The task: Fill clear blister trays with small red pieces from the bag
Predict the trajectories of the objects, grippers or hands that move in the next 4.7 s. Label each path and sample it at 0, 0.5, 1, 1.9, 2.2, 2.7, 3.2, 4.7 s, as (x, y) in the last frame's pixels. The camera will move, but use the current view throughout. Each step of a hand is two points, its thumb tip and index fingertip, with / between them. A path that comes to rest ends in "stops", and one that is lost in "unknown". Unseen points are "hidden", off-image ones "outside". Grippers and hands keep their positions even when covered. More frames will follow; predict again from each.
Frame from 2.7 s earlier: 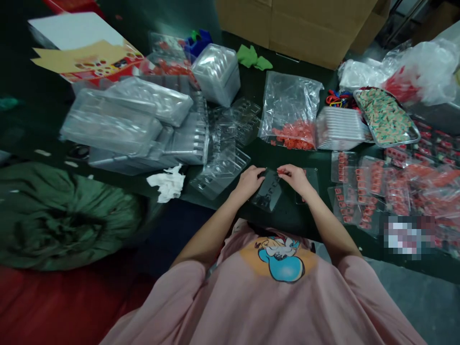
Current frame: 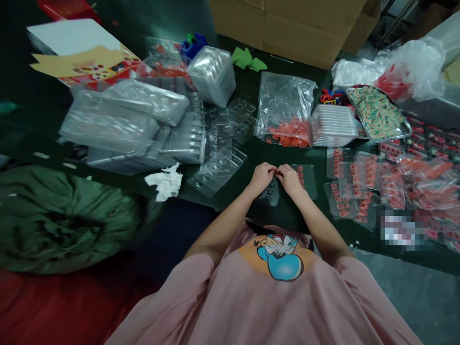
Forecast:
clear blister tray: (268, 189) (269, 189) (268, 189) (271, 183) (271, 183) (271, 183) (271, 183) (275, 177)
left hand: (272, 170)/(278, 169) (269, 173)/(276, 168) (268, 171)/(275, 166) (269, 149)/(272, 148) (273, 166)/(273, 163) (270, 170)/(272, 168) (270, 175)/(275, 171) (277, 170)/(280, 168)
right hand: (277, 175)/(275, 174) (278, 176)/(273, 173) (275, 175)/(271, 176) (280, 157)/(277, 153) (272, 167)/(271, 162) (279, 174)/(275, 171) (276, 175)/(271, 174) (288, 149)/(283, 145)

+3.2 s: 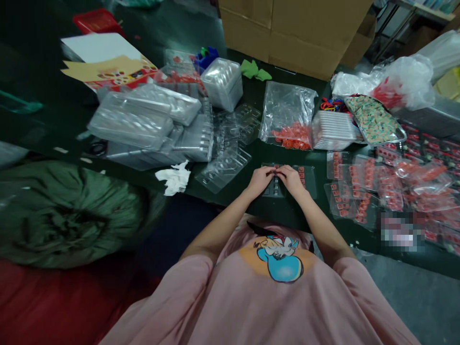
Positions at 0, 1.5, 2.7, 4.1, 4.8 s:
clear blister tray: (273, 183) (277, 177) stops
left hand: (273, 174)/(278, 170) (279, 170)/(282, 169) (282, 176)/(280, 171) (286, 195)/(287, 191) (281, 175)/(284, 172)
right hand: (278, 174)/(274, 173) (290, 150)/(285, 147) (280, 180)/(282, 175) (287, 192)/(284, 193) (288, 189)/(286, 187)

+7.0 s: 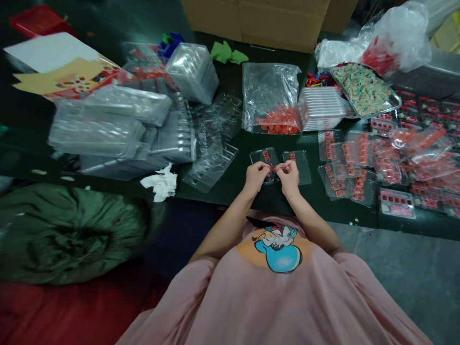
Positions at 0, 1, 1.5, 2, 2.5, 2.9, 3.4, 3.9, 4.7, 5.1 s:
clear blister tray: (264, 162) (264, 162) (266, 165) (266, 165) (265, 163) (266, 163) (265, 167) (267, 172) (267, 166) (266, 167)
left hand: (268, 169)/(270, 169) (274, 179)/(270, 180) (269, 166)/(272, 162) (271, 166)/(276, 166) (272, 165)/(275, 164) (271, 164)/(274, 164) (271, 169)/(274, 166) (271, 160)/(272, 154) (272, 173)/(274, 170) (272, 173)/(275, 171)
right hand: (278, 168)/(284, 166) (274, 181)/(270, 182) (283, 176)/(280, 170) (284, 172)/(280, 168) (279, 170)/(275, 167) (282, 151)/(277, 147) (278, 139)/(275, 136) (271, 158)/(271, 155) (278, 168)/(278, 164) (266, 152)/(261, 150)

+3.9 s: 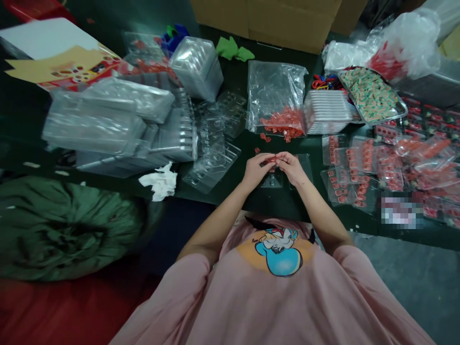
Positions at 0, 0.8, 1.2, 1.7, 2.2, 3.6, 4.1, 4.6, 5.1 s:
clear blister tray: (270, 174) (270, 168) (269, 169) (269, 169) (269, 169) (269, 170) (268, 170) (274, 171) (295, 166)
clear blister tray with red pieces: (301, 169) (301, 169) (301, 169) (301, 169) (301, 169) (301, 169) (298, 170) (303, 171) (311, 169)
small red piece: (257, 150) (257, 150) (257, 150) (267, 153) (272, 181) (271, 182) (271, 182) (271, 182) hidden
left hand: (274, 163)/(276, 156) (275, 176)/(277, 173) (275, 176)/(278, 173) (261, 171)/(264, 168) (264, 179)/(268, 176) (267, 180)/(270, 175) (253, 180)/(256, 166) (262, 185)/(256, 166) (288, 179)/(288, 163)
right hand: (275, 161)/(275, 158) (281, 171)/(281, 167) (269, 154)/(264, 152) (268, 155)/(266, 150) (274, 183)/(272, 178) (288, 144)/(284, 140) (282, 159)/(279, 159) (312, 165)/(307, 158) (308, 163)/(314, 159)

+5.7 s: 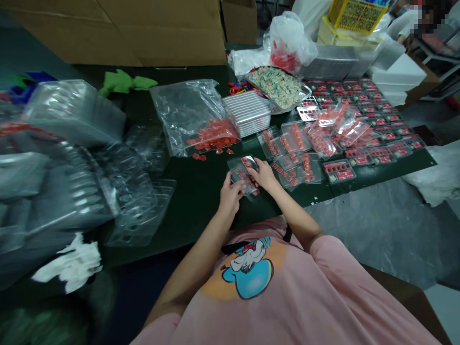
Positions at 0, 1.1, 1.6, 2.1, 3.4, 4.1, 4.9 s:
clear blister tray: (241, 176) hidden (324, 126) hidden hidden hidden hidden
clear blister tray with red pieces: (249, 172) hidden (326, 125) hidden hidden hidden hidden
clear blister tray: hidden hidden hidden hidden (181, 211) (217, 194) (240, 187)
clear blister tray: hidden hidden hidden hidden (183, 223) (218, 214) (258, 214)
left hand: (244, 184)/(230, 171) (218, 173)/(198, 147) (204, 190)/(189, 172) (180, 219)/(174, 208) (199, 222)/(203, 212) (239, 214)/(243, 205) (237, 217)/(242, 209)

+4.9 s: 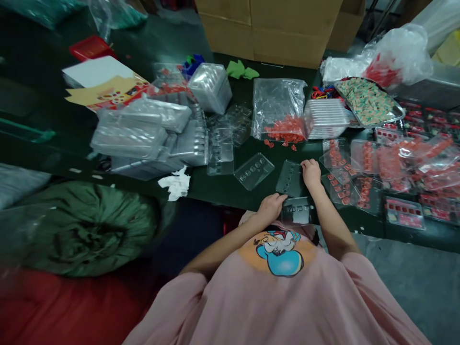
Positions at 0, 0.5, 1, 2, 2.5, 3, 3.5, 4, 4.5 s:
clear blister tray: (290, 179) (305, 179) (306, 181) (306, 187) stops
clear blister tray: (295, 210) (276, 188) (280, 178) stops
left hand: (281, 203)/(287, 198) (255, 194)/(258, 192) (263, 178)/(263, 168) (268, 147)/(268, 136) (266, 150)/(269, 149) (272, 148)/(270, 150) (272, 155)/(270, 160) (252, 153)/(250, 151) (254, 167)/(256, 166)
right hand: (305, 165)/(301, 165) (311, 164)/(307, 164) (307, 166)/(302, 160) (284, 134)/(283, 122) (283, 147)/(281, 137) (272, 153)/(270, 149) (272, 162)/(269, 160) (287, 160)/(284, 158) (288, 160)/(285, 159)

